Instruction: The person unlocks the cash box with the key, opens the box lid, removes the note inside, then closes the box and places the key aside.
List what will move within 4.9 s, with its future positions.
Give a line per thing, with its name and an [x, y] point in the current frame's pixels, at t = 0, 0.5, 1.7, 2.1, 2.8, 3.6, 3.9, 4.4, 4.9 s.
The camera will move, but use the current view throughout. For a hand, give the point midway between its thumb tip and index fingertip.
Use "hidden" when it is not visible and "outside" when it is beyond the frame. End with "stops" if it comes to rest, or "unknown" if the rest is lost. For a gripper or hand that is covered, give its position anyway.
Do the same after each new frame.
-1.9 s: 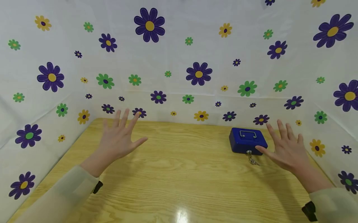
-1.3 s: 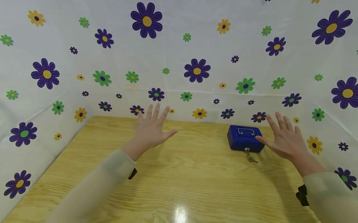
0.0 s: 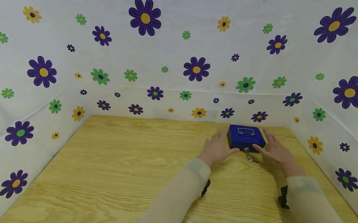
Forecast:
blue cash box: [246, 138] [246, 138] [241, 139] [235, 139] [216, 141] [198, 145] [195, 145] stops
bunch of silver keys: [250, 157] [250, 157] [244, 158] [235, 158] [214, 162] [197, 164] [195, 165] stops
left hand: [232, 137] [234, 138] [230, 137] [223, 138] [203, 140] [185, 145] [183, 145] [183, 144] [186, 139]
right hand: [257, 135] [254, 138] [249, 139] [242, 139] [224, 142] [208, 146] stops

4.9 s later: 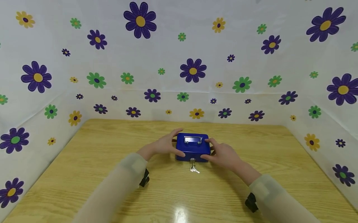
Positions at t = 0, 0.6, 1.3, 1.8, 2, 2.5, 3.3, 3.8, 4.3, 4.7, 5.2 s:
left hand: [185, 140] [185, 141] [185, 141] [185, 141] [185, 141] [185, 141] [185, 141] [185, 141] [185, 140] [185, 131] [184, 125]
right hand: [204, 148] [204, 146] [194, 162] [193, 164] [193, 164] [193, 164] [208, 146] [201, 143] [200, 143] [202, 134] [203, 123]

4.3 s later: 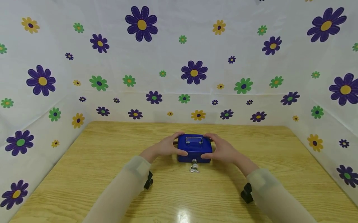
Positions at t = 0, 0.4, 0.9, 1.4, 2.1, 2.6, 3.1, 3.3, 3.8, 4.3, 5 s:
black coin tray: hidden [194, 148] [194, 148] [194, 148] [194, 148] [194, 148] [193, 147] [193, 147] [193, 146] [193, 147] [207, 138]
left hand: [186, 141] [187, 132] [185, 126] [182, 121] [178, 138] [183, 145] stops
right hand: [202, 144] [203, 136] [204, 125] [205, 121] [212, 131] [197, 145] [192, 148] [192, 148] [193, 148] [193, 148] [207, 140]

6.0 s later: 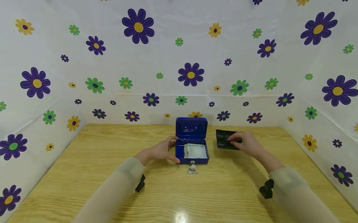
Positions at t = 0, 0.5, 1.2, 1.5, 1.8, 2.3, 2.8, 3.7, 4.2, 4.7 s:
right hand: [230, 141] [228, 138] [228, 138] [227, 136] [221, 138] [203, 146] [194, 147] [190, 149] stops

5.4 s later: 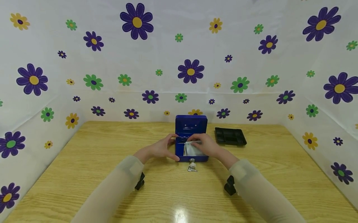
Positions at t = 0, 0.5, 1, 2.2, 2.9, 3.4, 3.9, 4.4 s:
pale green folded banknote: [195, 149] [199, 141] [210, 138] [225, 158] [226, 160] stops
right hand: [190, 142] [194, 131] [204, 129] [218, 147] [219, 151] [209, 141] [193, 143] [191, 145]

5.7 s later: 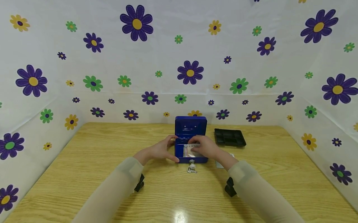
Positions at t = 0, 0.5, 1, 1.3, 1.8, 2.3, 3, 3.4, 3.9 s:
pale brown folded banknote: [195, 151] [195, 150] [197, 144] [204, 142] [223, 144] [242, 152] [253, 161] stops
right hand: [190, 146] [189, 146] [192, 137] [199, 133] [217, 135] [236, 143] [244, 151] [242, 154] [237, 148]

